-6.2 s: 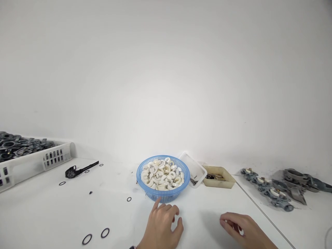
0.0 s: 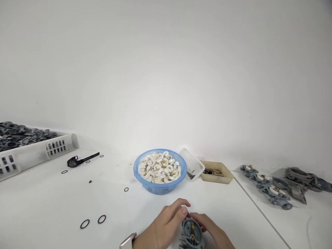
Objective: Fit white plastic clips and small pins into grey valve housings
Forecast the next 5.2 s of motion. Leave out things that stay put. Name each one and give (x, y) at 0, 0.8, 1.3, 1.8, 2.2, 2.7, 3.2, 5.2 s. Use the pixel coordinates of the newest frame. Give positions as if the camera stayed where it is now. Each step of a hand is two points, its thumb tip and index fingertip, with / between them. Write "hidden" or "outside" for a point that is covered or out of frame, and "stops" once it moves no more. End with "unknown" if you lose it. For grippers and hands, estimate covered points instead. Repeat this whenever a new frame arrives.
grey valve housing: (191, 234) (195, 230) (194, 225) (194, 221) (192, 233) (192, 233) (199, 230) (194, 231)
white plastic clip: hidden hidden hidden (170, 172) (190, 206) (190, 224) (194, 227) (190, 228)
left hand: (185, 205)/(190, 207) (194, 245)/(195, 213) unknown
right hand: outside/(187, 213) (188, 175)/(187, 172) (164, 166)/(167, 164) (171, 172)/(171, 169) (193, 217)/(187, 206) (188, 196)/(187, 191) (189, 176)/(191, 175) (198, 216)/(199, 214)

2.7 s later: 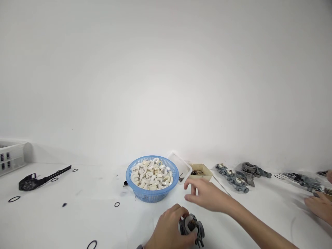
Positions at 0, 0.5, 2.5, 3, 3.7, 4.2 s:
right hand: (188, 196)/(186, 192) (180, 179)/(182, 178) (196, 212)/(195, 212) (195, 213)/(194, 213) (197, 208)/(195, 213) (195, 209)/(197, 216)

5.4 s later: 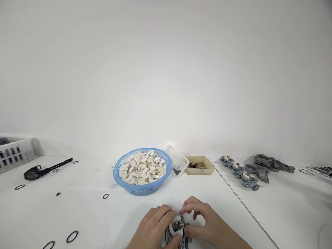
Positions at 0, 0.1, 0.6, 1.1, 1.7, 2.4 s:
right hand: (187, 230)/(179, 215) (187, 233)/(181, 216) (188, 235)/(183, 222) (190, 241)/(182, 220) (189, 236)/(182, 218) (190, 235)/(184, 221)

